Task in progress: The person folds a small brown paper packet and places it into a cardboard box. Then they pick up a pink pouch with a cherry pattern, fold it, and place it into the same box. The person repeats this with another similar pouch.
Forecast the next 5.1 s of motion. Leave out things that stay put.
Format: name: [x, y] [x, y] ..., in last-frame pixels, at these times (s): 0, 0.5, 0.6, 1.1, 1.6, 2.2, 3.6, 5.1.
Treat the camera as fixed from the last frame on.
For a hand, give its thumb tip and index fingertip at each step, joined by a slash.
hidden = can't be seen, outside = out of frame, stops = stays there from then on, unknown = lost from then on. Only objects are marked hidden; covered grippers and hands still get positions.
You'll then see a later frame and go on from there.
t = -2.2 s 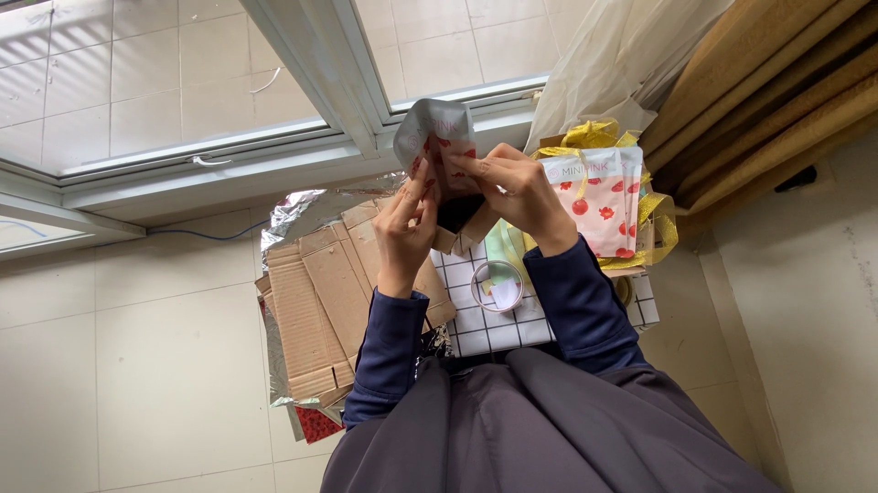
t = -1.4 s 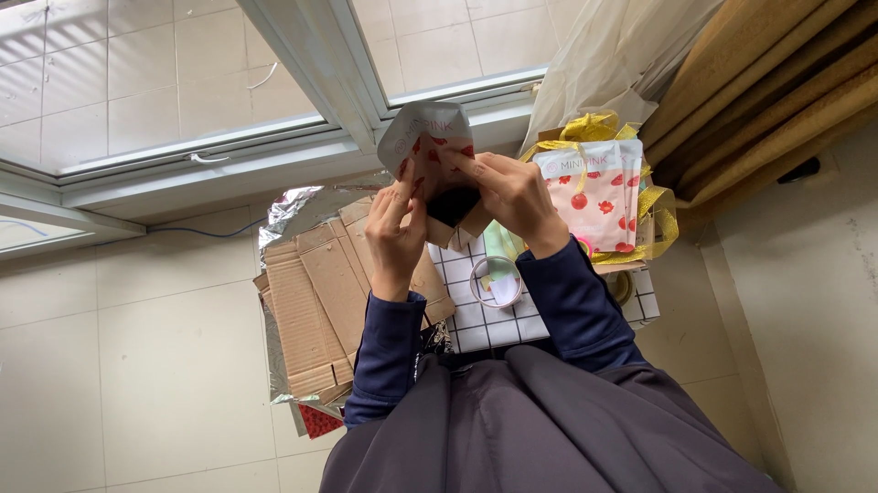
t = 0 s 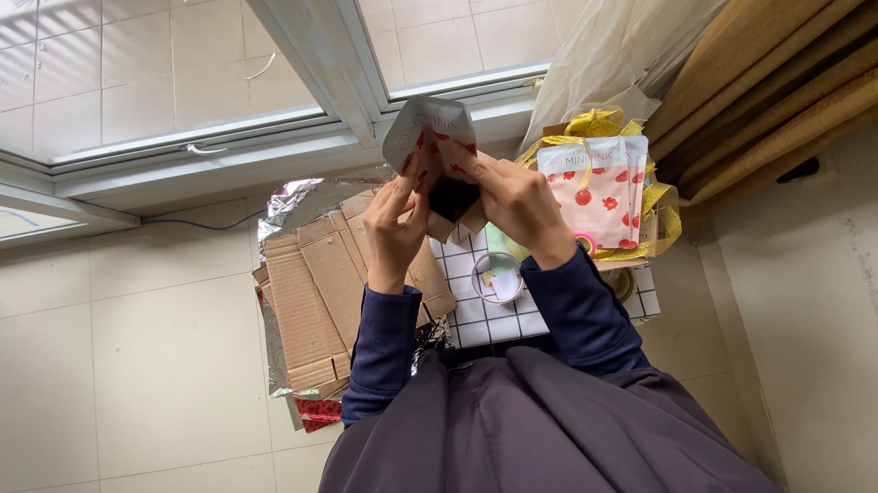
pink fruit-print pouch: [431, 142] [446, 145] [443, 144] [447, 144] [442, 145] [451, 153] stops
right hand: [475, 171]/[447, 153] [481, 177]/[459, 167] [480, 184]/[462, 171] [475, 178]/[453, 144] [473, 175]/[455, 153] [484, 175]/[460, 161] [485, 182]/[522, 130] [498, 173]/[497, 153]

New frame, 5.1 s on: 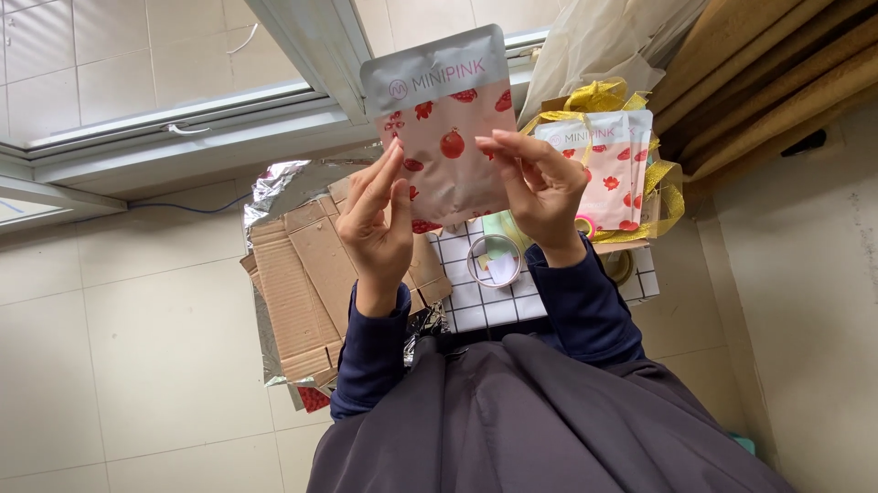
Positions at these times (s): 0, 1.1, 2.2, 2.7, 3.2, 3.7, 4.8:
pink fruit-print pouch: [443, 131] [450, 141] [464, 145] [460, 149] [424, 147] [407, 136] [406, 139]
left hand: [403, 181]/[396, 150] [436, 195]/[440, 172] [460, 201]/[423, 150] [454, 197]/[413, 144] [426, 184]/[387, 136] [407, 169]/[370, 124] [412, 174]/[366, 130]
right hand: [494, 156]/[492, 135] [466, 177]/[465, 149] [482, 168]/[482, 148] [471, 165]/[475, 139] [462, 167]/[464, 141] [462, 203]/[454, 193] [437, 208]/[451, 207]

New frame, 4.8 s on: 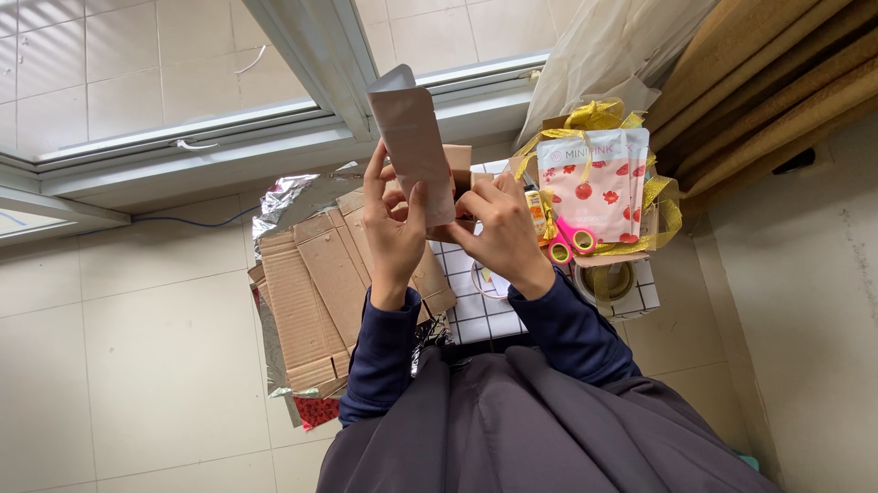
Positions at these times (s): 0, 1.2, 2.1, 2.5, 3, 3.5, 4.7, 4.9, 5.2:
pink fruit-print pouch: [417, 152] [451, 137] [474, 163] [449, 209] [448, 226] [462, 208] [455, 183] stops
small brown cardboard box: [454, 197] [435, 196] [435, 196] [435, 196] [435, 196] [435, 196] hidden hidden hidden
left hand: [422, 185]/[380, 143] [445, 196]/[431, 161] [468, 216]/[456, 186] [425, 182]/[434, 177] [423, 190]/[429, 198] [447, 203]/[450, 183] [441, 198]/[430, 170] [441, 195]/[428, 166] [456, 200]/[428, 161]
right hand: [445, 219]/[459, 217] [460, 192]/[463, 181] [485, 157]/[483, 163] [454, 197]/[454, 205] [462, 198]/[458, 204] [483, 172]/[482, 175] [471, 192]/[464, 164] [470, 188]/[463, 160] [472, 185]/[467, 158]

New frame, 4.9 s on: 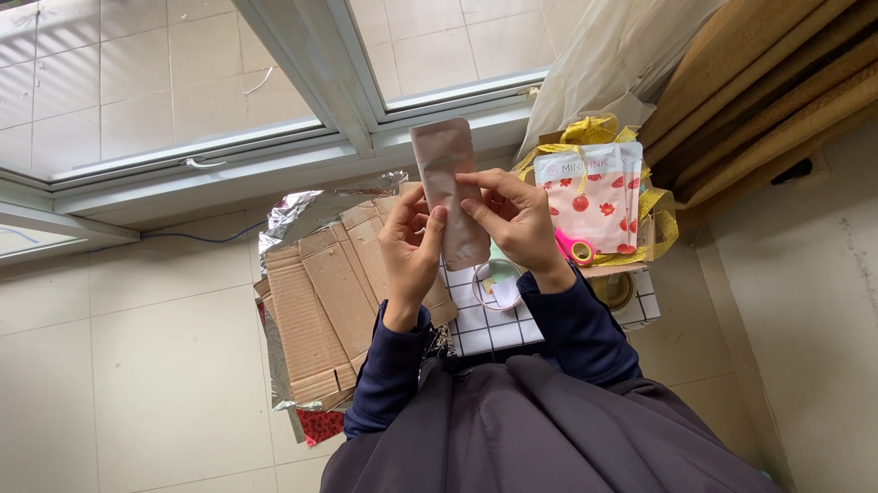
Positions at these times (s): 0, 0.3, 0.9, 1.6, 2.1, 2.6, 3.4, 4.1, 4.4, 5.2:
pink fruit-print pouch: [453, 194] [454, 192] [435, 185] [410, 172] [410, 164] [429, 167] [456, 157] stops
small brown cardboard box: hidden hidden [470, 196] [464, 204] [464, 211] [469, 230] stops
left hand: [440, 208]/[427, 181] [454, 213]/[428, 176] [433, 203]/[412, 173] [409, 193]/[385, 166] [410, 185]/[386, 157] [430, 185]/[409, 152] [452, 210]/[420, 159] [455, 213]/[420, 161] [462, 225]/[432, 163] [466, 229]/[443, 175]
right hand: [468, 201]/[460, 175] [470, 198]/[465, 173] [486, 205]/[468, 199] [464, 226]/[465, 218] [458, 228]/[463, 223] [472, 199]/[468, 178] [473, 186]/[473, 168] [473, 189]/[479, 152] [478, 185]/[491, 142] [477, 196]/[474, 173]

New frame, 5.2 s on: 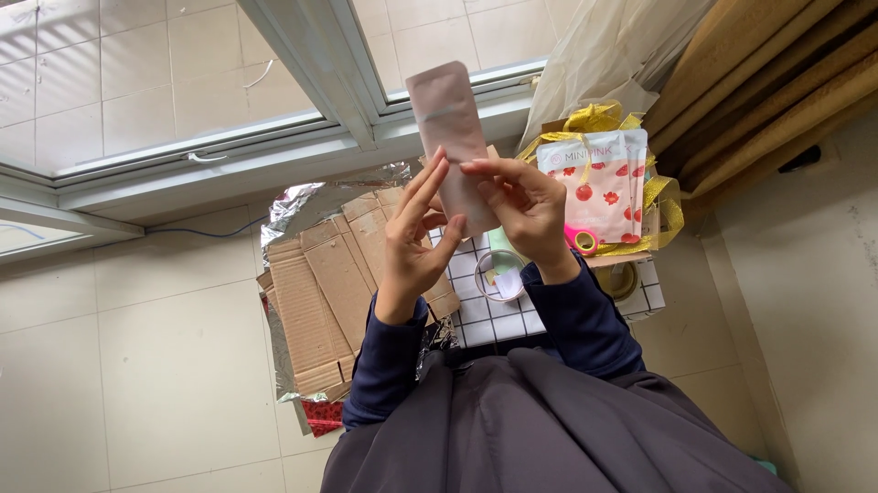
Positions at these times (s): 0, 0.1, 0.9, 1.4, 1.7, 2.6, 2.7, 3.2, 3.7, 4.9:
pink fruit-print pouch: [454, 148] [452, 149] [447, 164] [439, 124] [439, 121] [436, 131] [436, 132] [430, 138] [434, 142] [461, 146]
left hand: [467, 218]/[443, 163] [465, 220]/[439, 164] [463, 215]/[428, 152] [435, 167]/[417, 125] [432, 164]/[399, 128] [441, 173]/[412, 139] [442, 174]/[414, 141] [433, 178]/[408, 146] [438, 181]/[414, 149] [441, 173]/[437, 142]
right hand: [478, 184]/[475, 161] [477, 187]/[472, 165] [472, 193]/[462, 177] [471, 158]/[459, 150] [466, 147]/[453, 147] [460, 147]/[450, 151] [460, 148]/[450, 152] [454, 152]/[446, 158] [458, 157]/[450, 161] [469, 181]/[461, 178]

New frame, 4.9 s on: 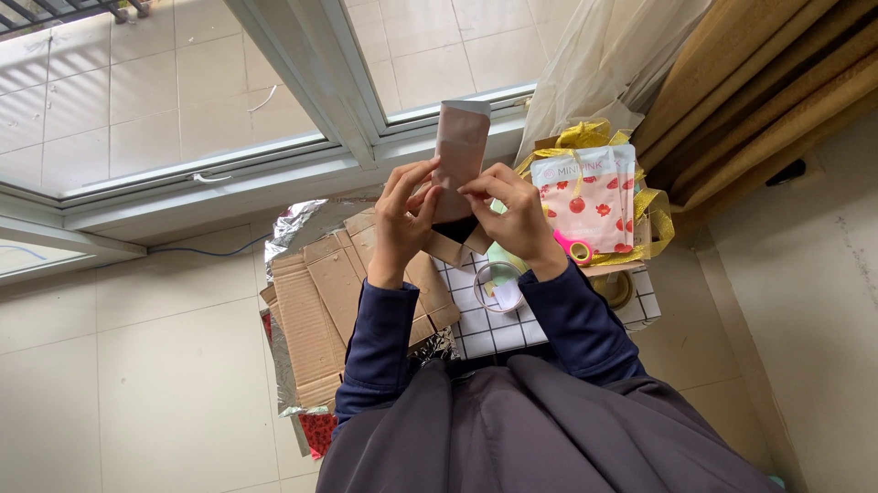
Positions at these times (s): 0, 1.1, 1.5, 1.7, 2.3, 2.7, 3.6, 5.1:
pink fruit-print pouch: [458, 162] [449, 182] [450, 187] [449, 190] [452, 196] [450, 200] [441, 203] [449, 211]
small brown cardboard box: [458, 230] [458, 230] [458, 230] [458, 230] [458, 230] [458, 230] [449, 214] [452, 221]
left hand: [440, 187]/[436, 158] [434, 195]/[425, 166] [432, 198]/[429, 174] [434, 202]/[435, 184] [439, 210]/[441, 197] stops
right hand: [466, 194]/[459, 191] [464, 188]/[453, 186] [460, 197]/[448, 199] [467, 197]/[454, 194] [457, 190]/[452, 177] [458, 193]/[448, 182] [455, 196]/[443, 185] [463, 207]/[444, 195]

